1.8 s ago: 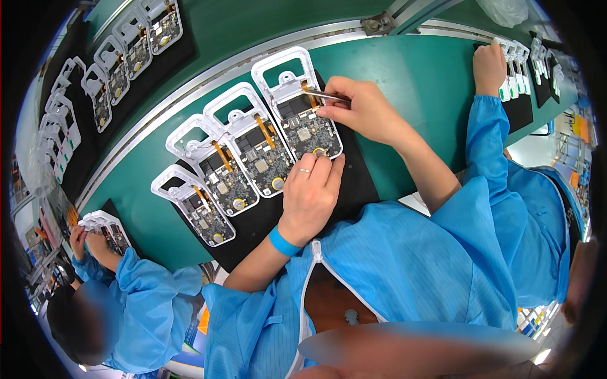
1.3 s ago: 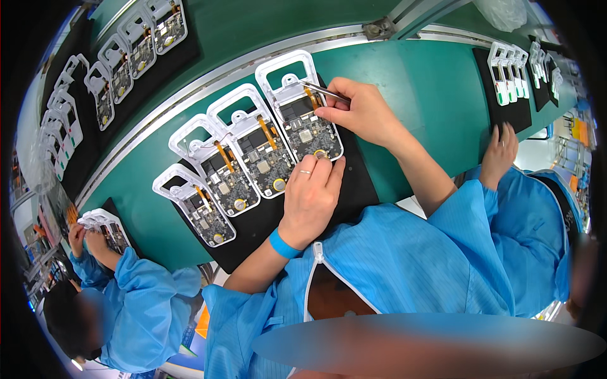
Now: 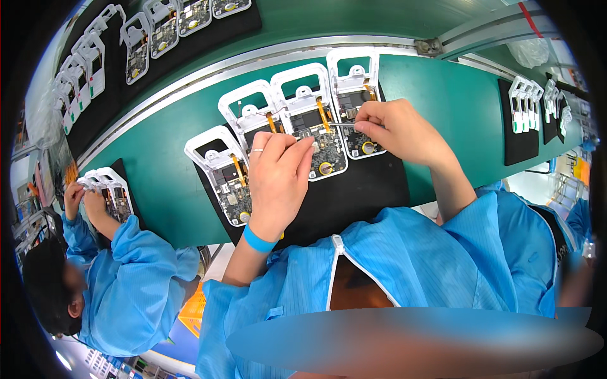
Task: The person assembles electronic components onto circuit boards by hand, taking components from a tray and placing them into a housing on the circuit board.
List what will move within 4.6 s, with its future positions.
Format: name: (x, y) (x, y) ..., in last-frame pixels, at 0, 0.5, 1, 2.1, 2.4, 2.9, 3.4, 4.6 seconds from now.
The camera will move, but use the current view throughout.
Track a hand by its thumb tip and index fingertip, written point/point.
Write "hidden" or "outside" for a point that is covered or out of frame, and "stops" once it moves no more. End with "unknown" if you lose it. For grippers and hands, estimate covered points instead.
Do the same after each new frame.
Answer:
metal tweezers: (345, 125) (345, 116) (345, 115) (349, 107) (351, 104) (355, 101) stops
orange ribbon cable: (323, 116) (323, 116) (323, 116) (323, 116) (323, 116) (323, 116) (323, 116) (327, 104)
left hand: (308, 150)/(310, 139) (314, 136)/(316, 123) (317, 135)/(319, 123) (323, 127)/(328, 114) (329, 127)/(334, 113) (334, 123)/(339, 109) (331, 120)/(335, 108) (341, 108)/(338, 102)
right hand: (359, 126)/(363, 125) (359, 115)/(362, 114) (359, 113)/(363, 112) (363, 105)/(364, 102) (365, 102)/(365, 100) (367, 99)/(367, 96) stops

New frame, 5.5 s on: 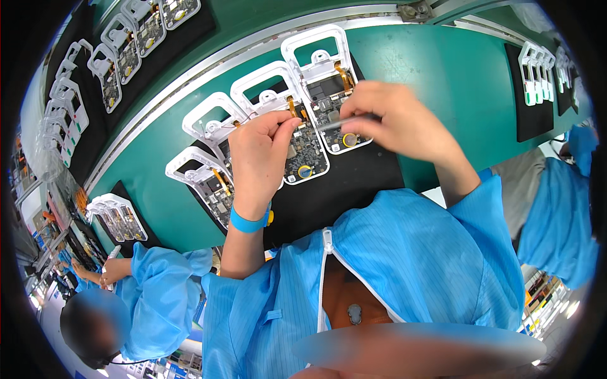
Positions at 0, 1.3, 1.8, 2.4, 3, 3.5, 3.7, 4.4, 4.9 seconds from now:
metal tweezers: (341, 123) hidden hidden hidden hidden (302, 197) (302, 197) (308, 152) (282, 167)
orange ribbon cable: (292, 108) (289, 108) (286, 114) (282, 117) (277, 123) stops
thin wire with white plug: hidden hidden hidden hidden (232, 135) (232, 135) (232, 135) (225, 140) (244, 148)
left hand: (293, 121)/(290, 119) (292, 124)/(290, 124) (282, 131)/(282, 131) (276, 138)/(276, 135) (244, 167)/(249, 155) unknown
right hand: (346, 130)/(348, 113) (330, 176)/(336, 169) (322, 180)/(328, 166) (322, 176)/(322, 170) (312, 187)/(318, 172) (315, 187)/(313, 172) (316, 202)/(309, 176) (319, 165)/(316, 148) (298, 174)/(295, 161)

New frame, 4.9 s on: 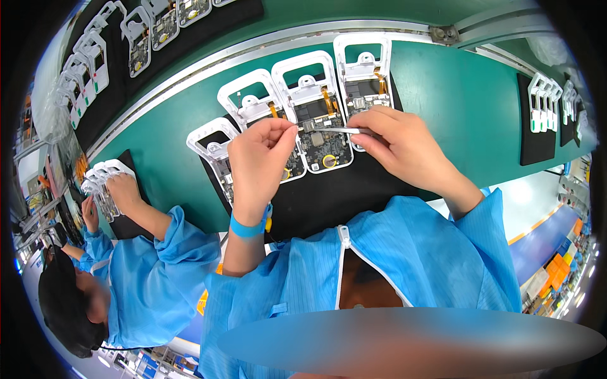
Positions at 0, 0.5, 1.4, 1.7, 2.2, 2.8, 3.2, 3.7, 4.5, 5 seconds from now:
metal tweezers: (341, 131) (328, 131) (312, 128) (313, 128) (311, 129) (317, 120) (312, 121) (307, 117) (303, 118) (301, 118)
left hand: (290, 129)/(289, 127) (294, 135)/(292, 129) (280, 130)/(272, 120) (285, 133)/(275, 121) (282, 135)/(273, 125) (288, 154)/(290, 141) (282, 157)/(294, 137) (281, 157)/(289, 135) (272, 153)/(284, 135) (268, 153)/(283, 134)
right hand: (358, 139)/(356, 127) (335, 138)/(338, 130) (319, 138)/(323, 132) (323, 136)/(324, 127) (319, 137)/(320, 127) (329, 122)/(330, 119) (326, 120)/(326, 116) (319, 112)/(319, 109) (318, 118)/(315, 111) (331, 121)/(318, 115)

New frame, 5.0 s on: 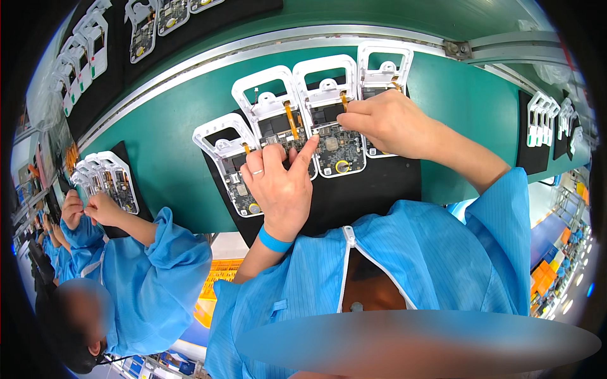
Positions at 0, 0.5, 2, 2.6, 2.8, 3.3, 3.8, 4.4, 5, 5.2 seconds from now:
metal tweezers: (333, 123) (334, 129) (305, 114) (308, 103) (307, 104) (323, 112) (323, 108) (317, 95) (313, 92) (310, 93)
orange ribbon cable: (291, 119) (291, 119) (293, 119) (294, 116) (294, 113) (297, 119) (302, 112) stops
left hand: (294, 157)/(313, 138) (294, 160)/(314, 142) (293, 145)/(289, 135) (290, 145)/(288, 133) (292, 144)/(290, 133) (300, 148)/(293, 141) (309, 141)/(307, 136) (302, 144)/(302, 135) (315, 154)/(316, 144) (313, 153)/(315, 142)
right hand: (363, 130)/(353, 123) (359, 141)/(352, 131) (303, 137)/(302, 131) (299, 129)/(306, 131) (299, 128)/(306, 128) (318, 134)/(321, 127) (317, 130)/(324, 138) (311, 120)/(316, 116) (308, 116)/(318, 114) (308, 115)/(317, 112)

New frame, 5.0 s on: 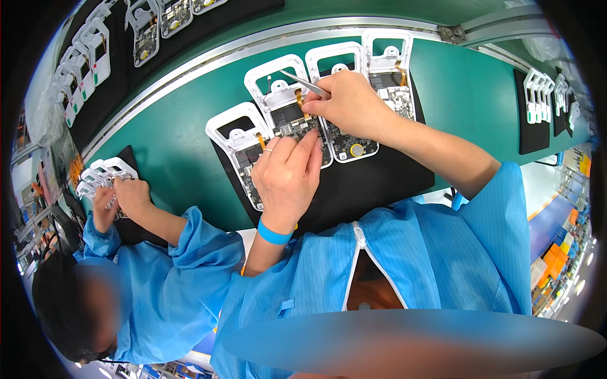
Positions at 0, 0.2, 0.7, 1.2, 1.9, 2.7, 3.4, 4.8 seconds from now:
metal tweezers: (308, 85) (306, 87) (306, 86) (305, 87) (308, 87) (309, 97) (303, 99) (302, 101)

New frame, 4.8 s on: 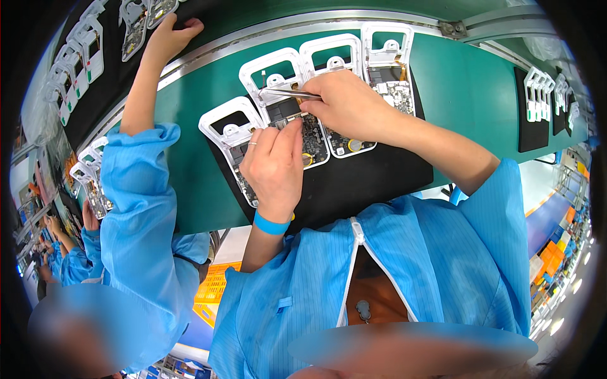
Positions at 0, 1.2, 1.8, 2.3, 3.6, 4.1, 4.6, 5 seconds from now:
metal tweezers: (296, 94) (294, 96) (303, 89) (317, 142) (284, 100) (269, 94) (276, 132) (271, 133)
orange ribbon cable: (299, 99) (298, 103) (299, 103) (299, 101) (290, 112) (292, 110) (290, 101) (290, 101)
right hand: (306, 106)/(310, 105) (310, 110)/(310, 108) (314, 106)/(315, 100) (336, 143)/(309, 120) (292, 110)/(302, 110) (282, 102)/(290, 100) (309, 143)/(300, 130) (306, 145)/(288, 126)

